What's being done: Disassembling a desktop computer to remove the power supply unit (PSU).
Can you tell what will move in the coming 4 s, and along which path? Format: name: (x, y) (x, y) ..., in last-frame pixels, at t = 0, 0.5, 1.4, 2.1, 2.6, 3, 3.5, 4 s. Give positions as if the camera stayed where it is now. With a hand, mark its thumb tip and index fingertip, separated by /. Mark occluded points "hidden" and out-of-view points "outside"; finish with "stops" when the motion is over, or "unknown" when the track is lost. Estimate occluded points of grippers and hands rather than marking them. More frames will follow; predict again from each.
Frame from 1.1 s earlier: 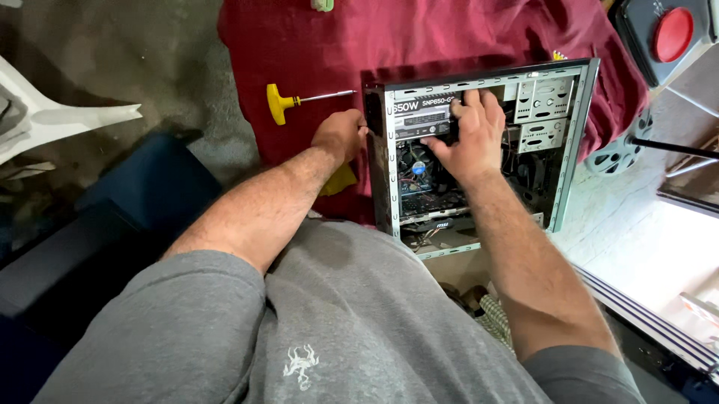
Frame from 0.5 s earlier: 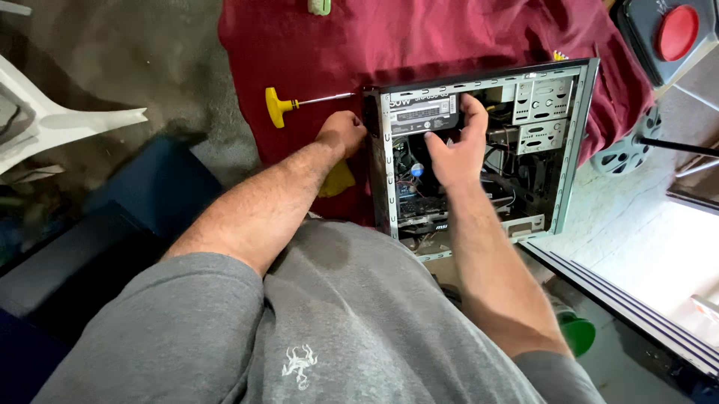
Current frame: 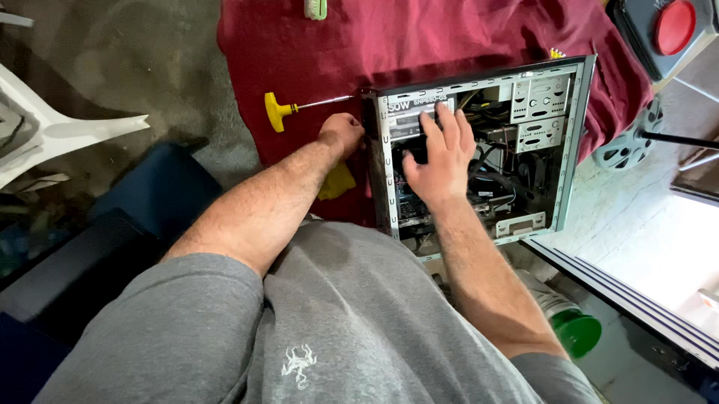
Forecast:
right hand: (409, 151)/(426, 115) (418, 143)/(431, 123) (430, 133)/(459, 114) (438, 103)/(434, 113) (437, 103)/(431, 111) (447, 108)/(442, 112) (409, 139)/(438, 107) (387, 152)/(445, 107)

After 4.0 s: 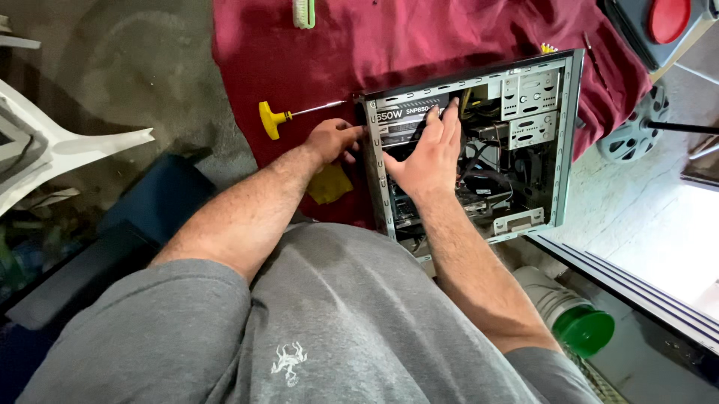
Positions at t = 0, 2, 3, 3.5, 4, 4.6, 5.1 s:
left hand: (363, 130)/(358, 132) outside (413, 262)/(410, 232) (421, 207)/(418, 165) (430, 187)/(420, 151) (384, 147)/(353, 119) (395, 155)/(357, 117)
right hand: (380, 154)/(434, 107) (409, 276)/(420, 267) (485, 286)/(490, 278) (491, 262)/(495, 256) (443, 173)/(441, 148) (432, 140)/(435, 130) (432, 144)/(442, 134)

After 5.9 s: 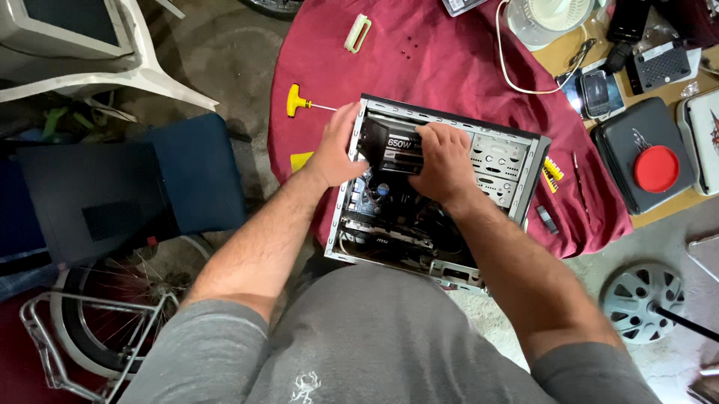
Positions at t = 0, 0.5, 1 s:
black 650W power supply unit: (409, 149) (403, 146) (417, 129)
left hand: (368, 160)/(363, 107) (376, 167)/(392, 116) (393, 162)/(413, 95)
right hand: (416, 175)/(419, 128) (421, 172)/(419, 125) (427, 162)/(438, 105)

